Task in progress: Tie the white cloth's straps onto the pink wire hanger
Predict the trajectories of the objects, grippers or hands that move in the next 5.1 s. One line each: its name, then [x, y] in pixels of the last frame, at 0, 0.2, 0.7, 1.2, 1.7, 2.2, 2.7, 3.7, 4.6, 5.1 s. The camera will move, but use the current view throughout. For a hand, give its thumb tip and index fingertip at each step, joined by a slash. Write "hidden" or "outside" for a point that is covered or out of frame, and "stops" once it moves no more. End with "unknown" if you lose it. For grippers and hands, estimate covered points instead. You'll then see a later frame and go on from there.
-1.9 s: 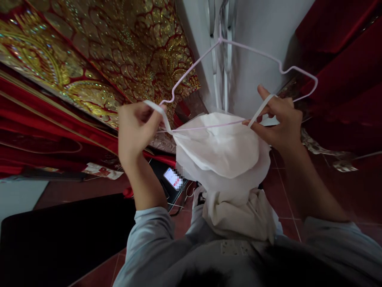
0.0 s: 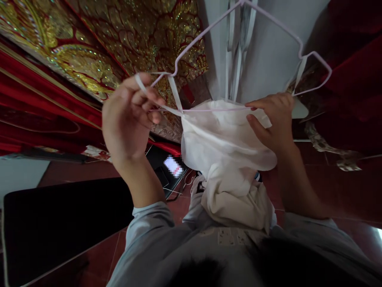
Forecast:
pink wire hanger: [239, 62] [241, 62] [242, 61] [241, 61] [240, 61] [246, 63] [238, 61] [240, 62] [233, 67] [231, 64]
white cloth with straps: [227, 142] [223, 139] [231, 143] [233, 142] [241, 144] [231, 144] [227, 145] [242, 142] [226, 145] [223, 145]
left hand: [135, 87]/[152, 85] [126, 91]/[131, 81] [184, 97]/[191, 106] [181, 99]/[188, 105] [186, 98]/[189, 108] [154, 111]/[155, 101] [177, 100]/[162, 84] [173, 101]/[177, 106] [175, 122]/[178, 118] [168, 101]/[179, 102]

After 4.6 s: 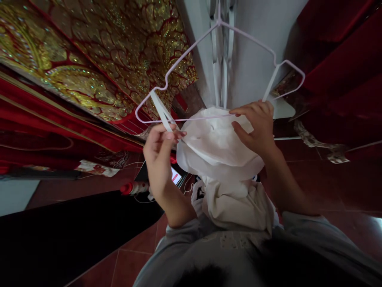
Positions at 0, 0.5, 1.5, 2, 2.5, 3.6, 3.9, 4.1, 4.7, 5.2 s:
pink wire hanger: [220, 76] [216, 74] [223, 75] [235, 77] [231, 76] [227, 75] [225, 74] [235, 73] [237, 72] [238, 71]
white cloth with straps: [220, 148] [217, 148] [232, 141] [237, 148] [221, 149] [237, 144] [233, 146] [233, 147] [227, 146] [229, 145]
left hand: [169, 130]/[171, 126] [160, 111]/[172, 111] [175, 113]/[180, 120] [187, 114]/[189, 121] [144, 118]/[137, 110] [176, 106]/[182, 115] [176, 107]/[182, 115] [182, 109]/[188, 116] [174, 134]/[185, 136] [142, 135]/[161, 119]
right hand: [233, 123]/[228, 115] [251, 120]/[233, 114] unknown

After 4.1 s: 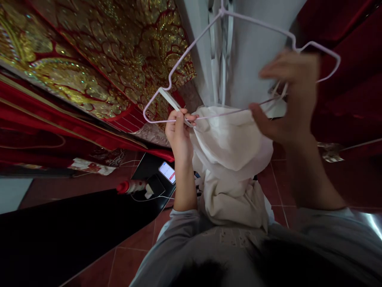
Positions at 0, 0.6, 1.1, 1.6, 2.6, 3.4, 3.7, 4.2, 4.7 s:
pink wire hanger: [233, 70] [235, 70] [236, 69] [234, 68] [223, 72] [226, 70] [225, 73] [227, 72] hidden
white cloth with straps: [230, 147] [225, 146] [226, 144] [219, 144] [222, 146] [226, 143] [229, 142] [222, 146] [215, 146]
left hand: [179, 107]/[184, 114] [170, 133]/[181, 135] [135, 134]/[156, 117] [152, 110]/[161, 108] [167, 112]/[171, 118] [165, 110]/[169, 117] [171, 112]/[173, 118] [169, 117]/[172, 115] [138, 116]/[131, 104]
right hand: [246, 112]/[247, 82] [235, 117]/[224, 119] [232, 116]/[224, 116] [244, 114]/[237, 105] [270, 96]/[273, 95] [292, 93]/[371, 34] [328, 78]/[347, 58] [231, 120]/[229, 109] unknown

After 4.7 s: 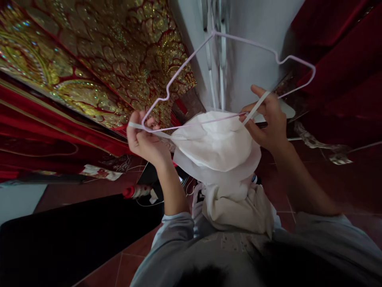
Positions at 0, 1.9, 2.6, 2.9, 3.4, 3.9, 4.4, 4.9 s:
pink wire hanger: hidden [224, 77] [224, 77] [223, 77] [213, 80] [218, 79] [225, 80] [230, 78]
white cloth with straps: [216, 150] [230, 150] [220, 150] [216, 149] [224, 149] [231, 149] [215, 150] [221, 150]
left hand: [143, 124]/[137, 114] [174, 119]/[184, 123] [138, 114]/[135, 104] [156, 117]/[154, 111] [164, 114]/[178, 121] [172, 116]/[181, 121] [145, 131]/[141, 127] [157, 108]/[163, 111]

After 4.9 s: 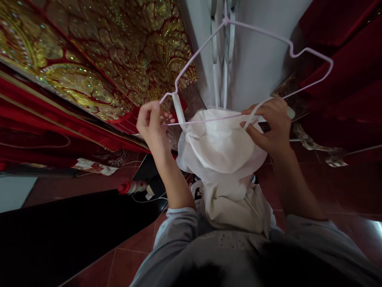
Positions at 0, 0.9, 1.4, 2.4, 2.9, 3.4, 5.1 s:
pink wire hanger: [236, 73] [230, 74] [228, 74] [227, 75] [229, 72] [230, 73] [226, 75]
white cloth with straps: [222, 148] [233, 148] [224, 149] [222, 148] [234, 147] [213, 151] [231, 148]
left hand: [157, 101]/[163, 105] [172, 110]/[177, 115] [173, 122]/[177, 123] [167, 111]/[176, 117] [168, 113]/[179, 119] [133, 125]/[126, 117] [171, 113]/[176, 117]
right hand: [240, 124]/[241, 118] [272, 103]/[269, 89] [237, 123]/[233, 115] [278, 104]/[262, 84] [311, 110]/[380, 61] [235, 133]/[240, 105] [257, 95]/[279, 69]

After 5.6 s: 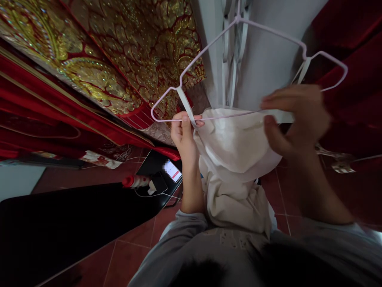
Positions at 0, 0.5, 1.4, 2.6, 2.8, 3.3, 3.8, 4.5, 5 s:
pink wire hanger: [244, 73] [231, 77] [237, 73] [242, 73] [243, 73] [244, 73] [246, 73] [242, 73] [239, 74]
white cloth with straps: [235, 148] [227, 148] [229, 146] [245, 144] [237, 147] [224, 149] [227, 149] [242, 145] [243, 144]
left hand: [187, 114]/[191, 118] [161, 121]/[167, 115] [177, 107]/[178, 114] [185, 116]/[181, 116] [191, 116]/[186, 117] [170, 119]/[159, 114] [184, 105]/[171, 94] [183, 111]/[183, 114] [179, 112]/[176, 113]

